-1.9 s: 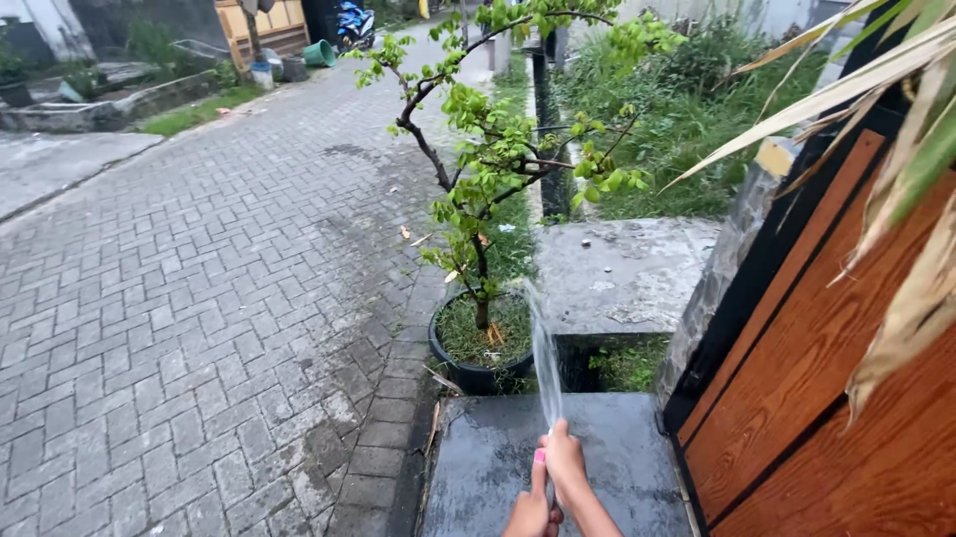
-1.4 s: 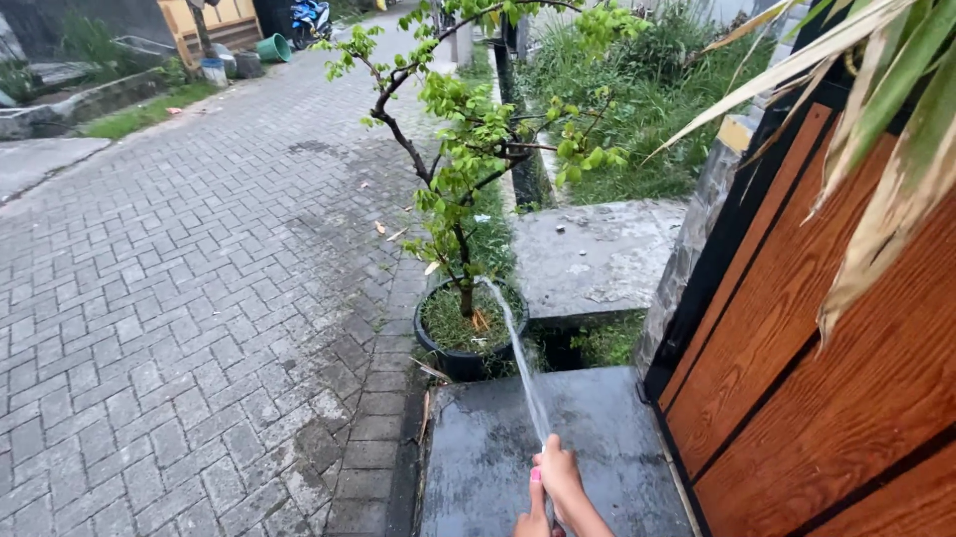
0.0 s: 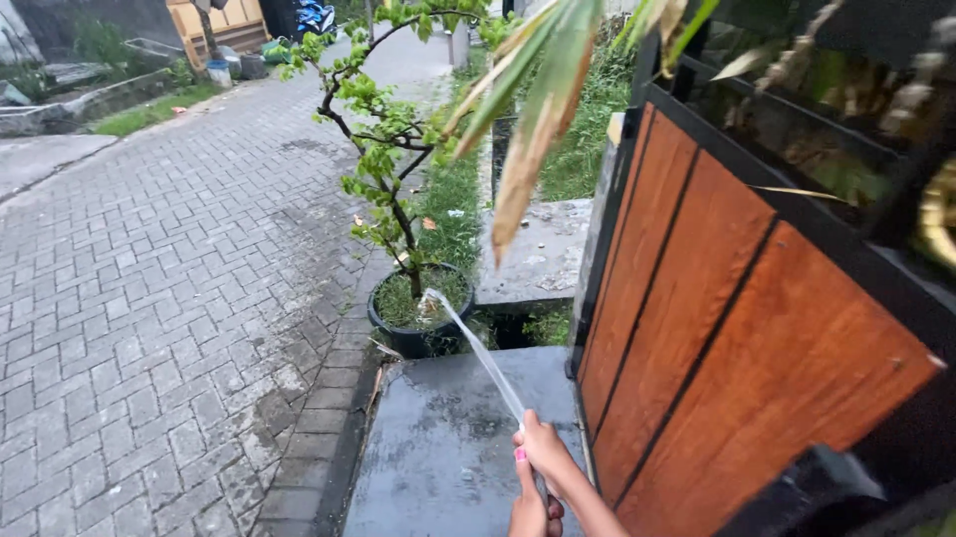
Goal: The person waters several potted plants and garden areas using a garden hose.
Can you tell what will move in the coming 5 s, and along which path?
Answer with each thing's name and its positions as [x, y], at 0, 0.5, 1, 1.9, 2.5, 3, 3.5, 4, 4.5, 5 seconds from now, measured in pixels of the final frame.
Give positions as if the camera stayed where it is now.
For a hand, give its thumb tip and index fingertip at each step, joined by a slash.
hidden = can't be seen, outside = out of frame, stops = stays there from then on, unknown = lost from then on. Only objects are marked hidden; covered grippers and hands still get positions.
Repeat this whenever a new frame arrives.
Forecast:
grey garden hose: [541, 486] [668, 532] outside outside outside outside outside outside outside outside
right hand: [528, 414]/[520, 446] [665, 491]/[652, 516] outside outside outside outside/[942, 432] [938, 420]/[913, 446] [952, 401]/[916, 423] [933, 418]/[912, 440] [948, 421]/[935, 445]

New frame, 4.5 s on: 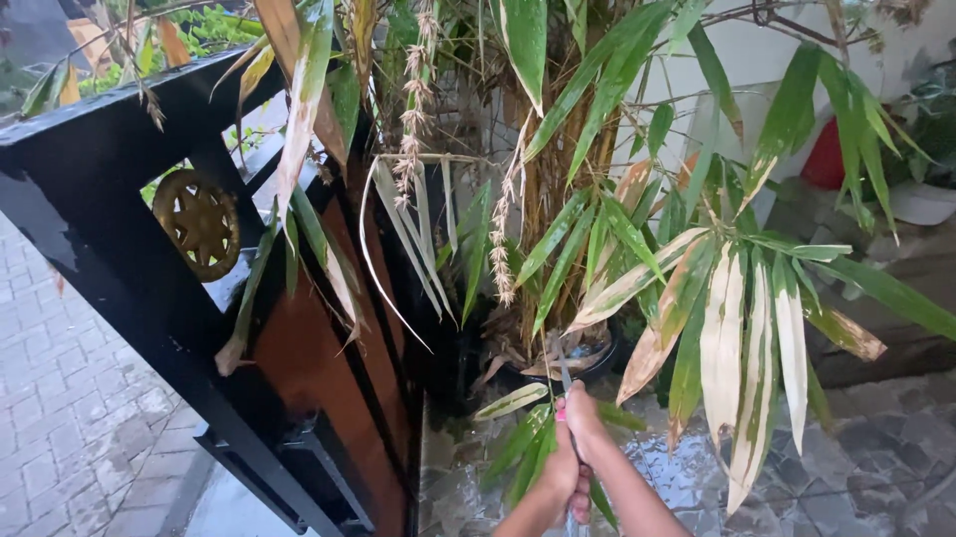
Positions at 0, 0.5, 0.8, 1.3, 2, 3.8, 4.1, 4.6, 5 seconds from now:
grey garden hose: [574, 443] [573, 445] [573, 443] [573, 444] [571, 447] [583, 491] [591, 479] [610, 452] [596, 449]
left hand: [557, 418]/[576, 471] [556, 419]/[577, 475] [556, 418]/[573, 475] [557, 419]/[575, 474] [556, 422]/[571, 477] [579, 462]/[573, 458] [581, 444]/[596, 497] [595, 427]/[617, 483] [582, 424]/[600, 484]
right hand: [576, 381]/[560, 402] [576, 383]/[563, 405] [578, 383]/[563, 404] [581, 382]/[562, 403] [581, 389]/[562, 409] [578, 428]/[570, 445] [604, 420]/[594, 425] [621, 391]/[604, 406] [600, 396]/[595, 401]

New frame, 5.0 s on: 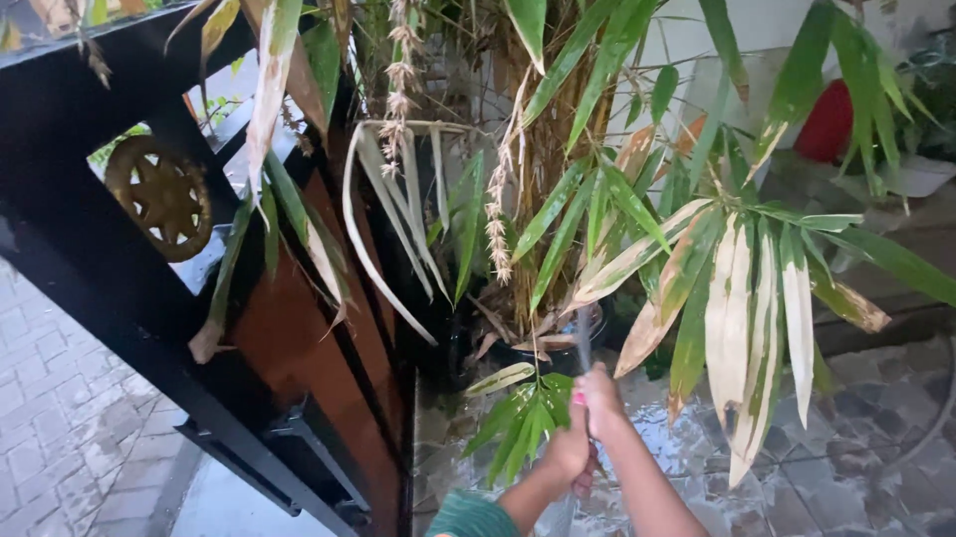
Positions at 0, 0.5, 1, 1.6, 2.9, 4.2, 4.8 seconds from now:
grey garden hose: [589, 422] [605, 428] [572, 415] [607, 428] [578, 438] [552, 433] [543, 425]
left hand: [576, 399]/[593, 456] [590, 401]/[603, 461] [555, 391]/[576, 453] [594, 403]/[605, 464] [568, 414]/[563, 467] [541, 396]/[543, 461] [538, 389]/[526, 443]
right hand: [592, 370]/[588, 376] [612, 366]/[598, 381] [576, 354]/[566, 375] [621, 370]/[605, 381] [600, 384]/[586, 391] [564, 378]/[553, 392] [555, 376]/[549, 383]

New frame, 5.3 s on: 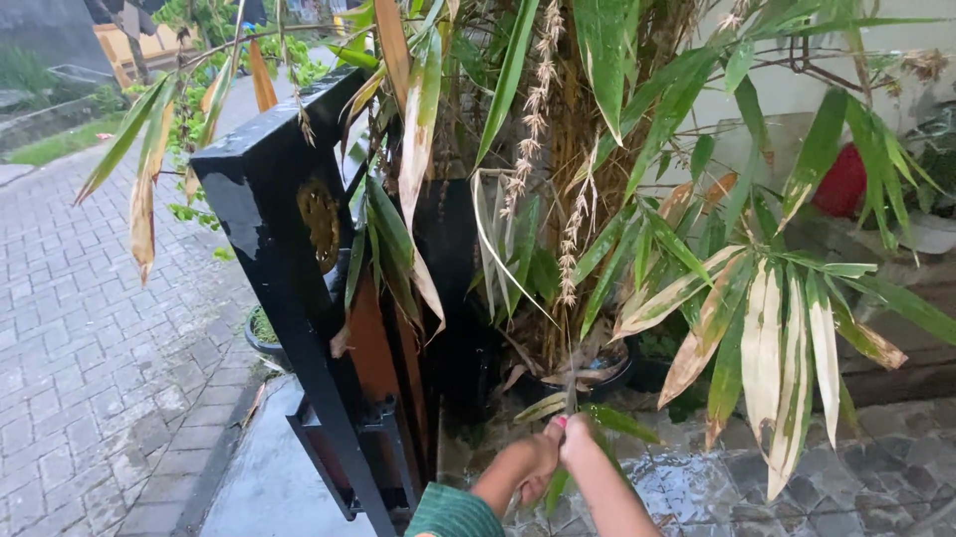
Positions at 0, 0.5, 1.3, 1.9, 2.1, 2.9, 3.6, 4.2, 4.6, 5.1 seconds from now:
grey garden hose: [562, 452] [562, 444] [576, 422] [599, 333] [586, 392] [547, 427] [529, 442] [533, 476] stops
left hand: [559, 414]/[548, 467] [559, 407]/[556, 455] [567, 428]/[556, 450] [589, 334]/[574, 373] unknown
right hand: [575, 387]/[567, 393] [573, 395]/[568, 403] [593, 371]/[571, 391] [614, 273]/[598, 297] [601, 332]/[581, 352] [563, 380]/[553, 388] [543, 393]/[532, 401] [554, 427]/[538, 440] [534, 423]/[528, 435] [541, 422]/[529, 438]

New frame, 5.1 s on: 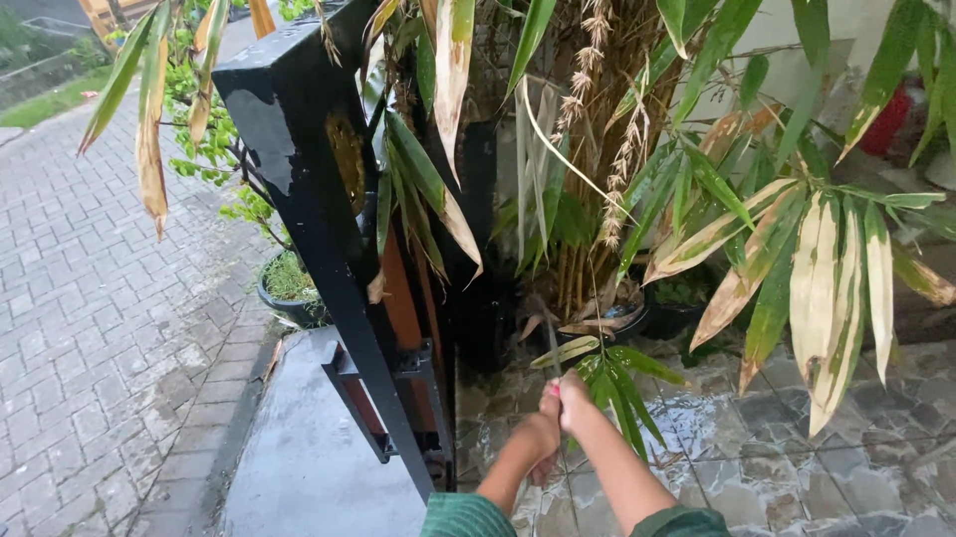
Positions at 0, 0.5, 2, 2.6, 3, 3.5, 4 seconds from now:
grey garden hose: [560, 416] [561, 414] [551, 459] [557, 456] [575, 442] [582, 437] [579, 451]
left hand: [551, 389]/[555, 456] [553, 395]/[556, 456] [544, 432]/[546, 499] [549, 434]/[546, 483] [571, 425]/[568, 448] [575, 417]/[575, 470] [577, 428]/[573, 484]
right hand: [565, 369]/[555, 384] [566, 372]/[556, 386] [556, 415]/[548, 430] [564, 415]/[554, 426] [590, 395]/[581, 406] [596, 395]/[585, 399] [592, 412]/[584, 414]

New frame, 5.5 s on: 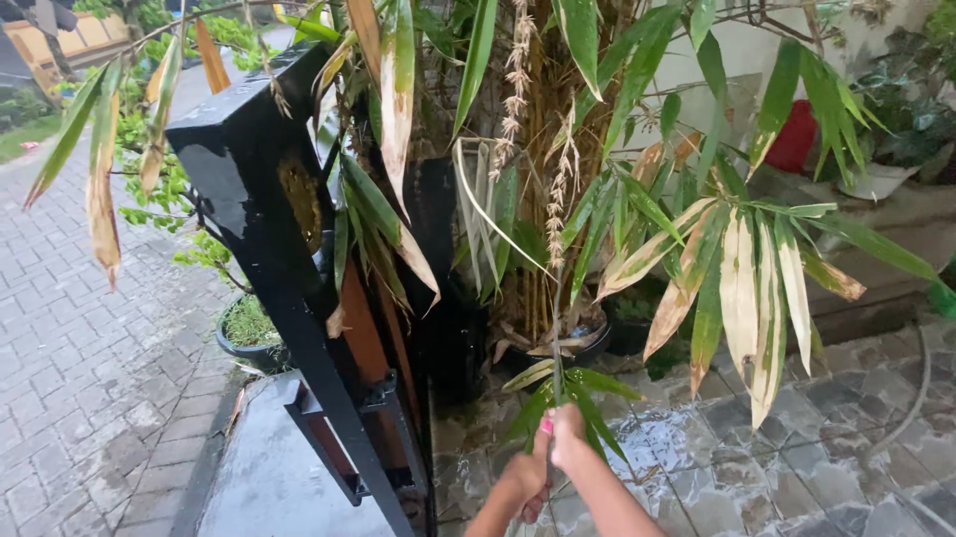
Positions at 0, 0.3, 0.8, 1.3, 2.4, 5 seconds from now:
grey garden hose: [550, 452] [560, 455] [564, 467] [604, 477] [864, 434] [894, 387]
left hand: [544, 422]/[546, 485] [558, 425]/[553, 488] [556, 436]/[562, 495] [595, 452]/[604, 489] [840, 393]/[880, 451] unknown
right hand: [559, 407]/[551, 411] [575, 414]/[566, 413] [570, 417]/[563, 420] [599, 421]/[594, 435] [772, 353]/[798, 376] [876, 349]/[878, 373]

